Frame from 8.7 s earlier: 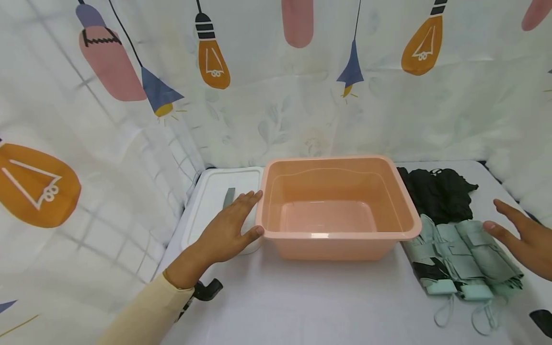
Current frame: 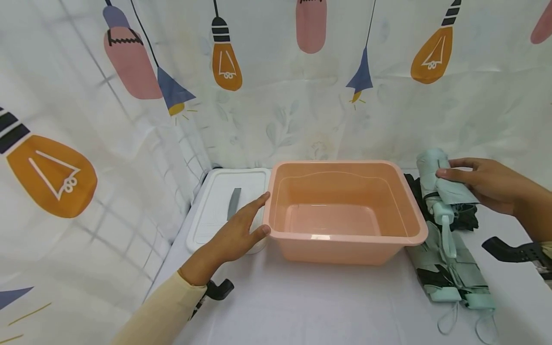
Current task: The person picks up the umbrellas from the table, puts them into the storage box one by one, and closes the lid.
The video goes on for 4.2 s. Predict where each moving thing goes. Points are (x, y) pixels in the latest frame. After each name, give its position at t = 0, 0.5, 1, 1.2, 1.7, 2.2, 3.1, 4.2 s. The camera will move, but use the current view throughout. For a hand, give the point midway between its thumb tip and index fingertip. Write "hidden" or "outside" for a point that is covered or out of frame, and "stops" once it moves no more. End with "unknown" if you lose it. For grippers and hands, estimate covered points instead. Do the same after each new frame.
mint green folded umbrella with round handle: (439, 187) (425, 184) (414, 184) (409, 184) (322, 220) stops
right hand: (440, 166) (426, 163) (413, 164) (411, 164) (409, 165) (421, 174) (447, 194) (480, 231)

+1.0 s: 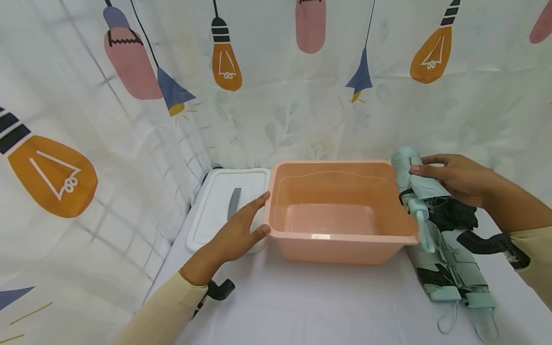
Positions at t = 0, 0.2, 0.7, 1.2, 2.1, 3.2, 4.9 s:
mint green folded umbrella with round handle: (413, 183) (409, 183) (322, 219) stops
right hand: (413, 163) (410, 164) (408, 165) (420, 173) (447, 194) (479, 230) (469, 265)

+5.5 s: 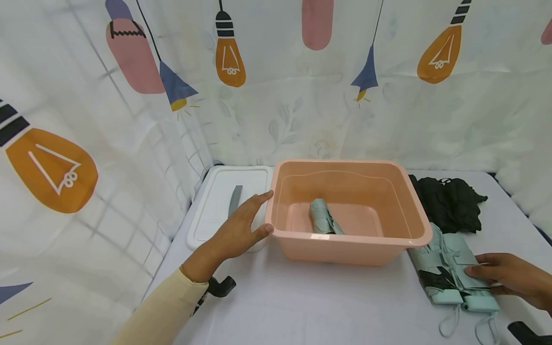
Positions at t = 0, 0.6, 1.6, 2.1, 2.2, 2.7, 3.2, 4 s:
mint green flat folded umbrella: (465, 270) (465, 269) (472, 255) (475, 237) (474, 232) (466, 215) (458, 204) (436, 193)
right hand: (468, 271) (468, 270) (480, 249) (485, 229) (485, 226) (477, 209) (468, 196) (445, 182)

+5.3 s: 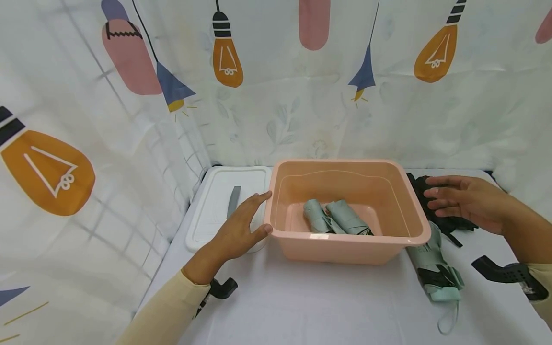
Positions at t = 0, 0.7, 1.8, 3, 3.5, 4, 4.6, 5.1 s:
mint green folded umbrella with black lining showing: (432, 262) (432, 262) (432, 262) (431, 262) (429, 262) (428, 263) (437, 257) (454, 234)
right hand: (427, 188) (443, 209) (453, 245) (434, 254) (429, 255) (427, 251) (435, 242) (455, 221)

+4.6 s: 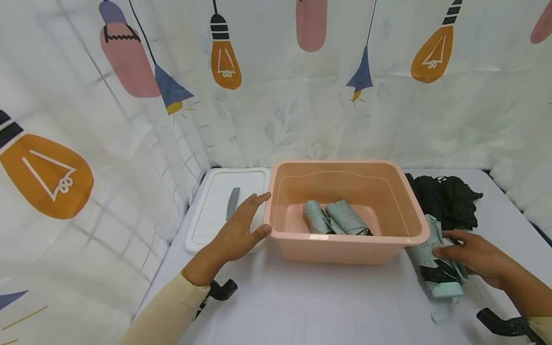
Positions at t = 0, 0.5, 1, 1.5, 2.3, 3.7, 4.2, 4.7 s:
mint green folded umbrella with black lining showing: (436, 256) (452, 233) (458, 209) (455, 196) (430, 181) (364, 213) stops
right hand: (434, 242) (453, 220) (464, 197) (461, 180) (431, 165) (395, 165) (415, 173) (438, 183)

